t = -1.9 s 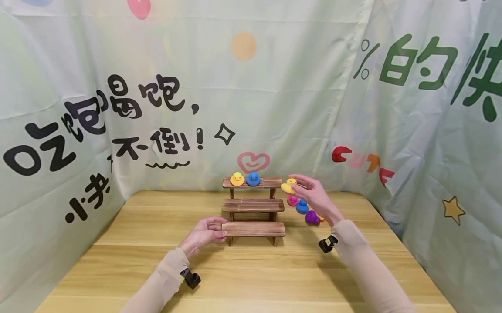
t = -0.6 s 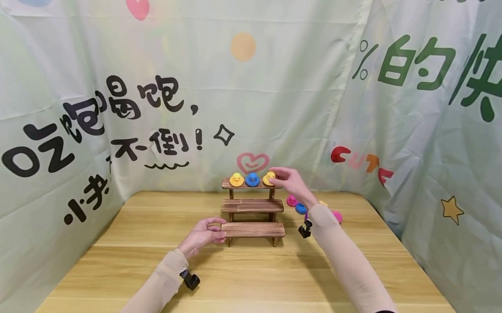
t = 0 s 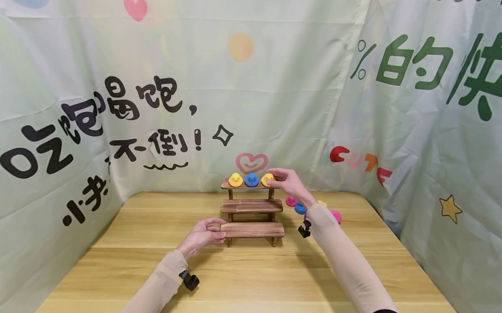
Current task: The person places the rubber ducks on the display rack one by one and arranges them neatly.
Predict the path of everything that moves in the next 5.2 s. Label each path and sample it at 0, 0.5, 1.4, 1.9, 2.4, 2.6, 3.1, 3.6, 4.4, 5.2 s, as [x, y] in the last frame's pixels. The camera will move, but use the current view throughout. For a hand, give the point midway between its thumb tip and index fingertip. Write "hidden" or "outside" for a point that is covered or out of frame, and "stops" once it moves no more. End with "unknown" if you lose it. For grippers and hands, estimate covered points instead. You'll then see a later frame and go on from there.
right hand: [270, 178] [273, 175] [289, 178] [292, 186] [295, 196] [294, 198] [294, 202] [293, 205] [290, 196] [288, 195]

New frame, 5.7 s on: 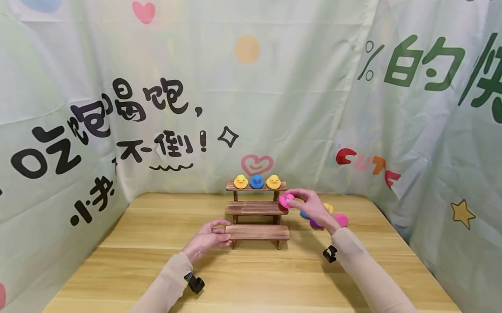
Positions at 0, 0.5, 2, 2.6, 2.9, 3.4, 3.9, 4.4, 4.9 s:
pink rubber duck: [285, 201] [277, 203] [252, 205] [243, 205] stops
right hand: [290, 198] [280, 201] [254, 203] [245, 203] [243, 203] [241, 204] [242, 204] [242, 203] [251, 197]

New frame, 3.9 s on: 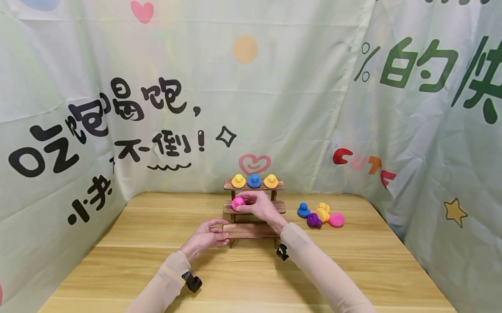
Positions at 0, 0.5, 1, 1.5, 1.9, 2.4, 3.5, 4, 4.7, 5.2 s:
right hand: [239, 203] [239, 203] [249, 197] [262, 197] [272, 198] [289, 195] [307, 205] [304, 206] [300, 211] [299, 206]

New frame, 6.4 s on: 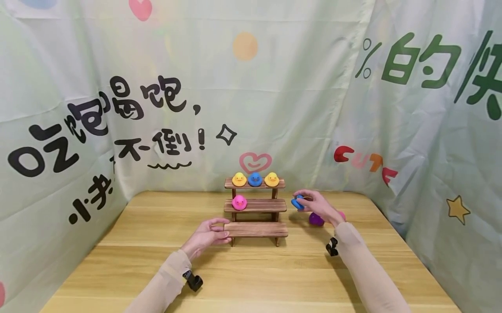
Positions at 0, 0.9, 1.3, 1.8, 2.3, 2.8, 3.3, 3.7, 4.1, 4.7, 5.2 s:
blue rubber duck: [298, 203] [296, 200] [292, 201] [287, 202] [281, 203] [269, 204] [262, 203] [257, 202] stops
right hand: [300, 198] [297, 197] [294, 199] [290, 200] [284, 201] [271, 202] [264, 202] [258, 201] stops

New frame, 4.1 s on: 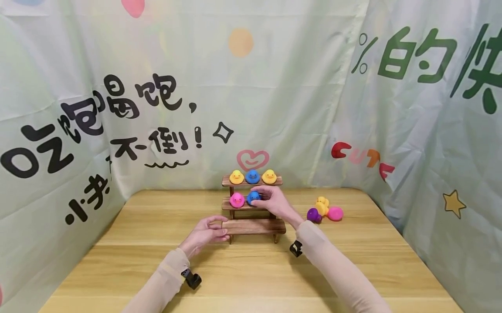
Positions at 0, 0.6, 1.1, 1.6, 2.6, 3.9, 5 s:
right hand: [254, 198] [254, 199] [254, 199] [254, 199] [274, 193] [308, 202] [333, 208]

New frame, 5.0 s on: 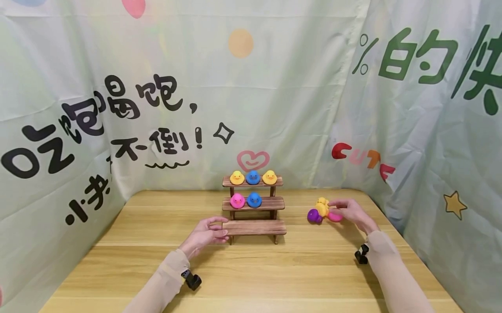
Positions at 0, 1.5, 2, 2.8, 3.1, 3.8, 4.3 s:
pink rubber duck: [336, 216] [339, 217] [334, 211] [317, 204] [311, 204] [294, 200] [285, 200]
right hand: [334, 209] [340, 213] [335, 209] [322, 200] [315, 201] [297, 198] [288, 198]

